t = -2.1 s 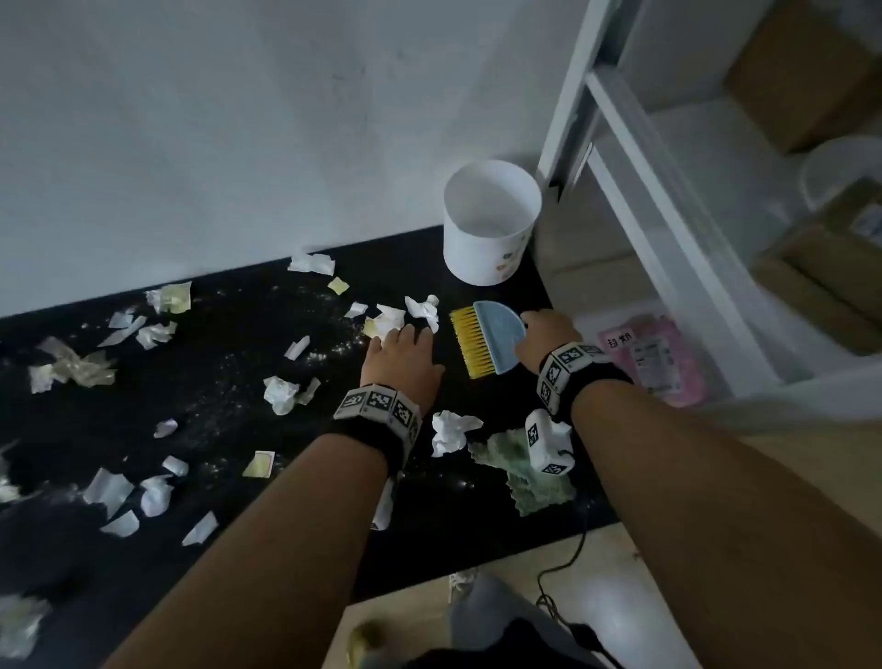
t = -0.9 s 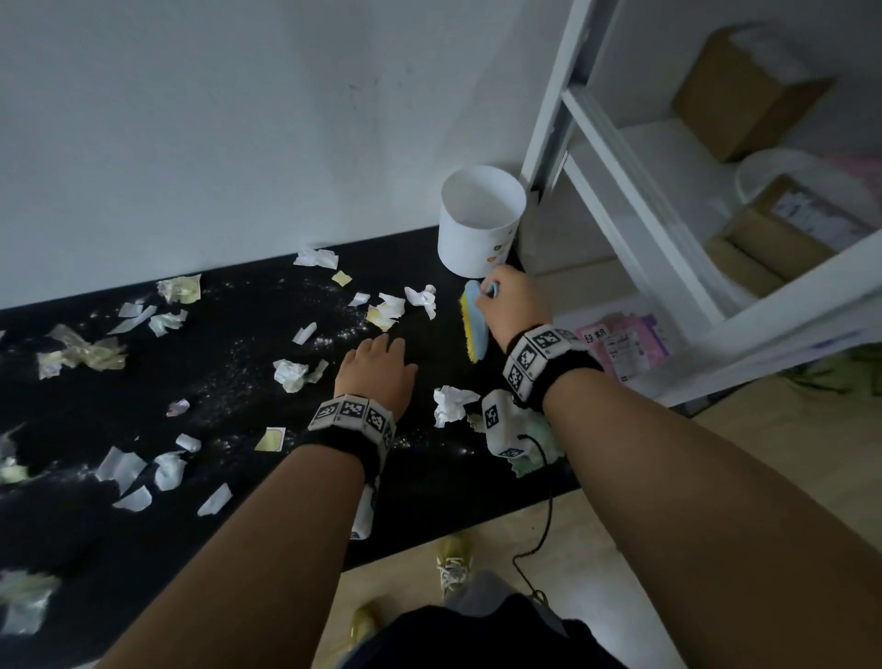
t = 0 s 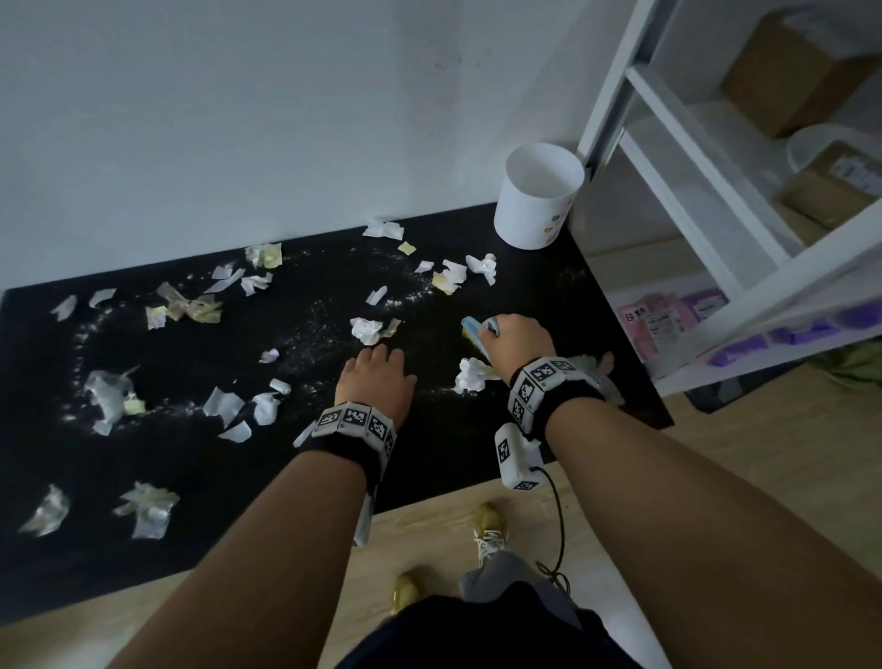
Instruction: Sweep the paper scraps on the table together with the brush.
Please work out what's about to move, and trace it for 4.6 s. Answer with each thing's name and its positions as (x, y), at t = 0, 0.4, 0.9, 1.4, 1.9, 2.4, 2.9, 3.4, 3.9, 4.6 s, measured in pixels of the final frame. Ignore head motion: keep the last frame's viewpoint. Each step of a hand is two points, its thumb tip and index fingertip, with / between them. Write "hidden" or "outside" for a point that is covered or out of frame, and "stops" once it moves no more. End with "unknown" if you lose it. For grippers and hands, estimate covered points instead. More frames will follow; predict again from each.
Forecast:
blue hand brush with yellow bristles: (475, 332) (491, 353) (447, 396) (504, 235) (446, 244) (380, 320) (418, 221) (387, 248) (396, 205) (352, 292)
crumpled paper scraps: (317, 345) (317, 345) (320, 343) (320, 322) (325, 319) (312, 345) (319, 347) (323, 341) (320, 342) (309, 349)
left hand: (412, 370)/(399, 353) (395, 395)/(385, 377) (388, 382)/(377, 362) (418, 303)/(405, 287) (392, 304)/(376, 293) (338, 335)/(323, 321) (355, 307)/(338, 294) (353, 300)/(334, 289) (350, 286)/(332, 275) (332, 329)/(315, 322)
right hand: (486, 326)/(494, 348) (504, 345)/(507, 359) (457, 372)/(458, 391) (518, 231)/(516, 237) (453, 241)/(456, 256) (383, 294)/(392, 314) (429, 218)/(438, 231) (394, 241)/(403, 259) (404, 202)/(405, 211) (368, 285)/(374, 303)

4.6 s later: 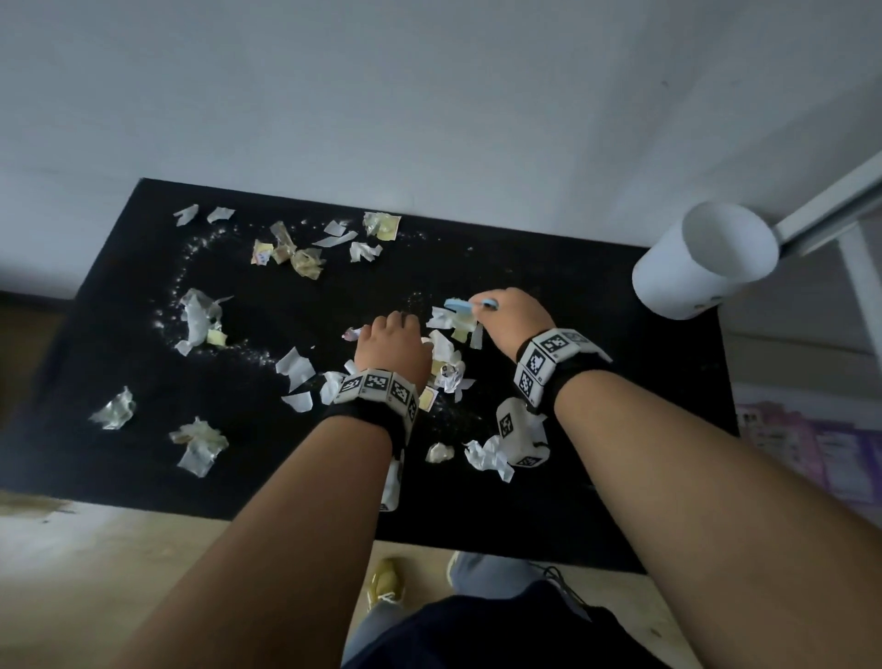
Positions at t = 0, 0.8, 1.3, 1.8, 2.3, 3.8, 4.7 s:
blue hand brush with yellow bristles: (464, 308) (542, 416) (455, 407) (350, 377) (137, 465) (172, 413) (122, 312)
crumpled paper scraps: (400, 352) (401, 402) (379, 434) (263, 513) (263, 513) (243, 451) (232, 386)
left hand: (428, 336)/(412, 320) (391, 411)/(385, 383) (347, 418)/(338, 388) (266, 424)/(249, 395) (94, 507)/(79, 486) (22, 454)/(22, 416) (39, 351)/(43, 328)
right hand: (482, 305)/(485, 329) (546, 423)/(548, 426) (474, 392)/(471, 417) (364, 342)/(371, 358) (146, 415)/(168, 439) (178, 378)/(205, 373) (127, 272)/(144, 281)

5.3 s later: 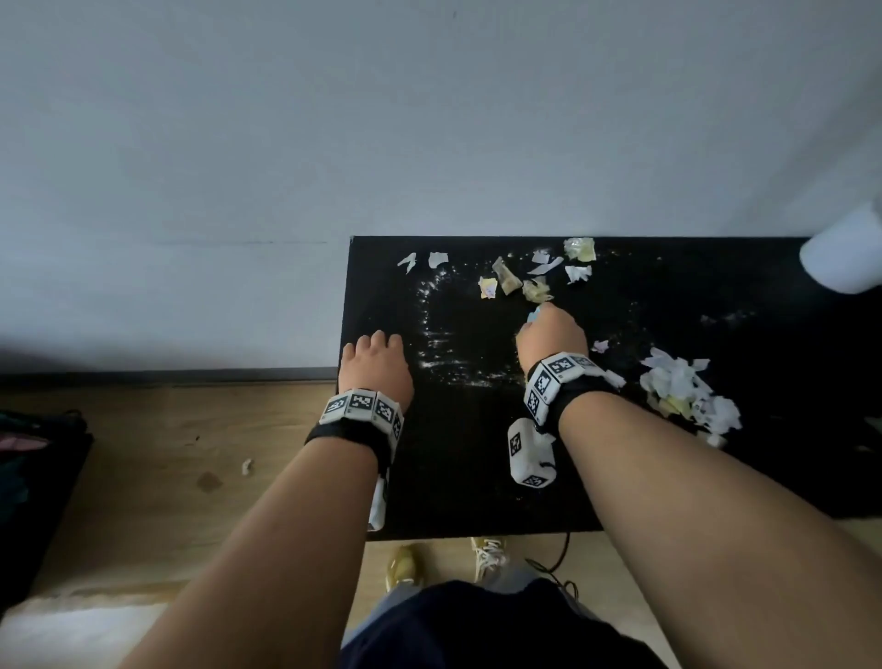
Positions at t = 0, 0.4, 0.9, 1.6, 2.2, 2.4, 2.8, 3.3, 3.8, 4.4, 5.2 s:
blue hand brush with yellow bristles: (532, 317) (460, 295) (403, 256) (497, 289) (555, 352) (539, 374) (590, 324) (629, 235) (600, 233) (577, 231) (583, 296)
crumpled paper scraps: (682, 389) (672, 384) (650, 321) (674, 359) (676, 386) (675, 393) (682, 375) (682, 375) (677, 353) (665, 358) (657, 371)
left hand: (399, 359)/(395, 334) (378, 335)/(379, 315) (371, 297)/(365, 280) (420, 300)/(420, 282) (458, 336)/(460, 313) (464, 345)/(466, 320) (496, 334)/(496, 310) (548, 287)/(538, 268) (551, 288)/(534, 273) (528, 306)/(511, 292) (547, 324)/(527, 306)
right hand: (540, 320)/(538, 321) (484, 266)/(478, 275) (415, 225)/(414, 239) (526, 260)/(528, 264) (593, 322)/(589, 329) (572, 345)/(566, 351) (630, 299)/(621, 307) (652, 226)/(639, 226) (616, 233)/(612, 250) (593, 232)/(593, 246) (608, 288)/(591, 299)

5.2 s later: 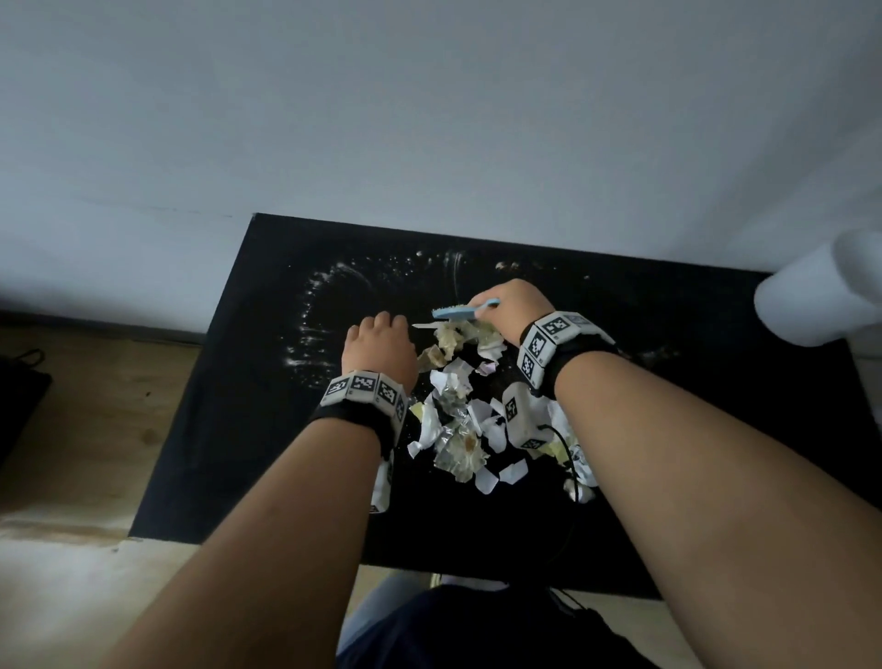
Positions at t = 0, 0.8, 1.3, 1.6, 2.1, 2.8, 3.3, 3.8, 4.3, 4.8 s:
blue hand brush with yellow bristles: (459, 312) (552, 381) (593, 403) (579, 411) (651, 455) (555, 427) (468, 356) (387, 388) (444, 437) (490, 349)
crumpled paper scraps: (475, 414) (500, 475) (525, 450) (528, 456) (524, 451) (480, 458) (448, 455) (428, 454) (476, 476) (489, 444)
left hand: (411, 338)/(400, 314) (445, 405)/(452, 371) (485, 411)/(486, 387) (492, 423)/(493, 399) (513, 446)/(512, 415) (432, 440)/(425, 401) (386, 426)/(386, 395) (346, 426)/(336, 396) (378, 452)/(367, 429) (417, 431)/(401, 403)
right hand: (484, 307)/(471, 316) (578, 395)/(561, 409) (621, 419)/(609, 442) (611, 423)/(598, 438) (665, 469)/(656, 484) (574, 434)/(564, 460) (492, 360)/(481, 378) (419, 382)/(403, 394) (466, 414)/(446, 419) (518, 348)/(513, 361)

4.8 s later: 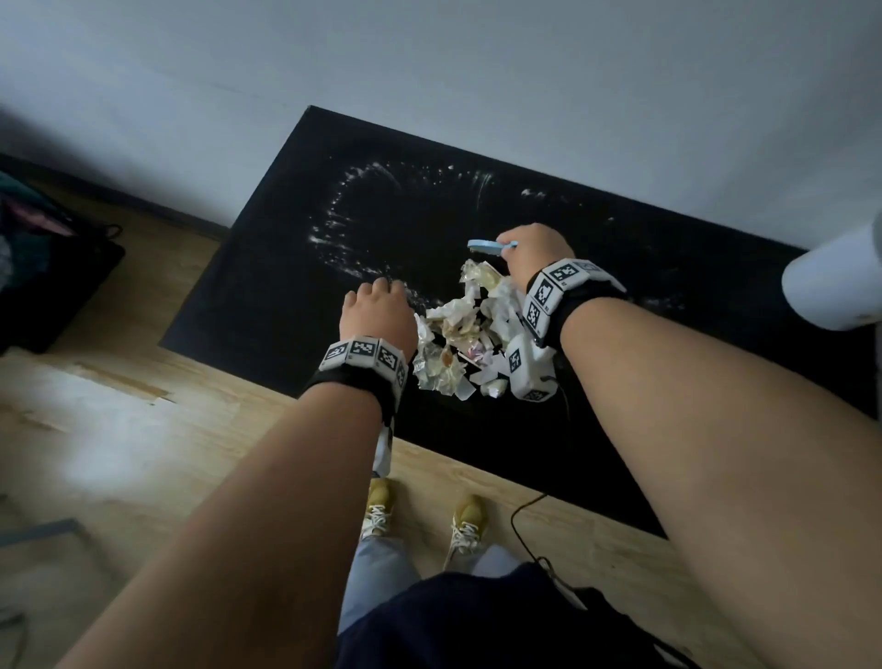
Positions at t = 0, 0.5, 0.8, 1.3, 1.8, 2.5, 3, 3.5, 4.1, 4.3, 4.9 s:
blue hand brush with yellow bristles: (488, 247) (485, 306) (526, 284) (533, 332) (584, 369) (481, 315) (354, 343) (395, 331) (619, 356) (747, 392) outside
crumpled paper scraps: (469, 335) (474, 359) (492, 364) (482, 366) (484, 369) (434, 375) (483, 368) (462, 358) stops
left hand: (404, 304)/(397, 281) (431, 320)/(418, 293) (440, 326)/(432, 305) (448, 351)/(442, 326) (452, 360)/(451, 331) (356, 346)/(360, 323) (285, 369)/(284, 344) (315, 358)/(315, 329) (476, 360)/(485, 330) (610, 380)/(607, 348) (834, 355)/(822, 323)
right hand: (514, 250)/(508, 264) (520, 302)/(499, 316) (559, 292)/(541, 303) (562, 351)/(550, 362) (597, 388)/(590, 402) (508, 300)/(503, 303) (369, 314)/(368, 337) (413, 308)/(416, 326) (645, 348)/(632, 358) (795, 387)/(770, 394) outside

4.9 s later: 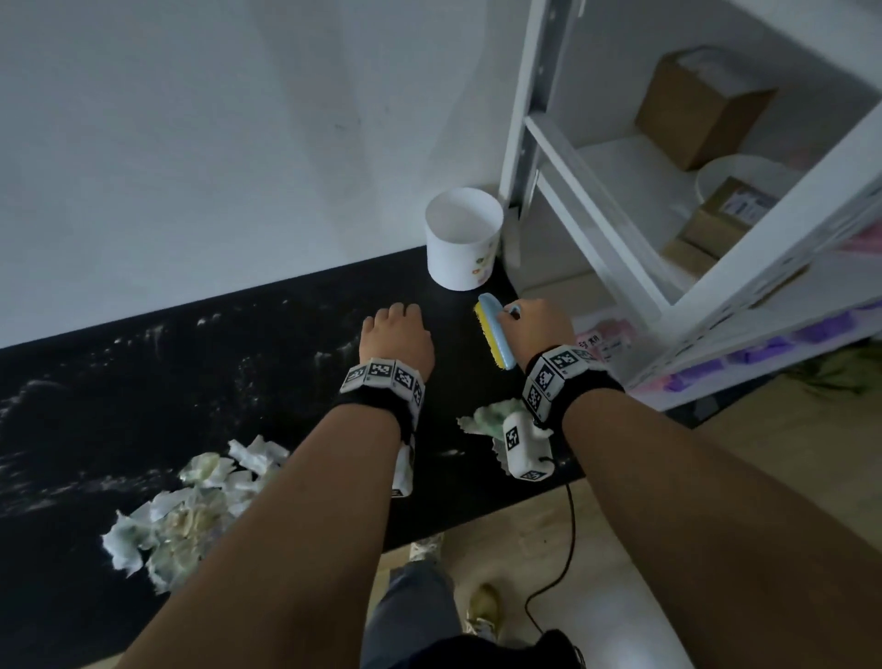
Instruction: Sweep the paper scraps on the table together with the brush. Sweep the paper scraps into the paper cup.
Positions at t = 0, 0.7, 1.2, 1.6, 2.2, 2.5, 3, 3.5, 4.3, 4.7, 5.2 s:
blue hand brush with yellow bristles: (495, 330) (494, 292) (493, 302) (476, 324) (382, 428) (312, 495) (242, 572) (244, 487) (262, 475) (265, 518) (303, 560)
white paper cup: (463, 239) (463, 239) (458, 254) (415, 297) (313, 421) (264, 513) outside outside (298, 619) (292, 623) (302, 620)
crumpled paper scraps: (193, 510) (193, 510) (193, 510) (193, 510) (193, 510) (193, 510) (193, 510) (193, 510) (209, 514) (212, 525) (211, 538)
left hand: (423, 328)/(413, 308) (441, 228)/(427, 239) (421, 259)/(415, 259) (366, 308)/(365, 316) (242, 487)/(246, 481) (164, 613)/(188, 623) outside outside outside outside outside
right hand: (504, 308)/(514, 338) (503, 270)/(503, 284) (501, 286)/(503, 294) (475, 300)/(488, 326) (388, 403)/(408, 433) (337, 484)/(340, 505) (265, 563)/(261, 550) (257, 478)/(257, 465) (270, 467)/(275, 460) (271, 508)/(287, 504) (288, 537)/(307, 539)

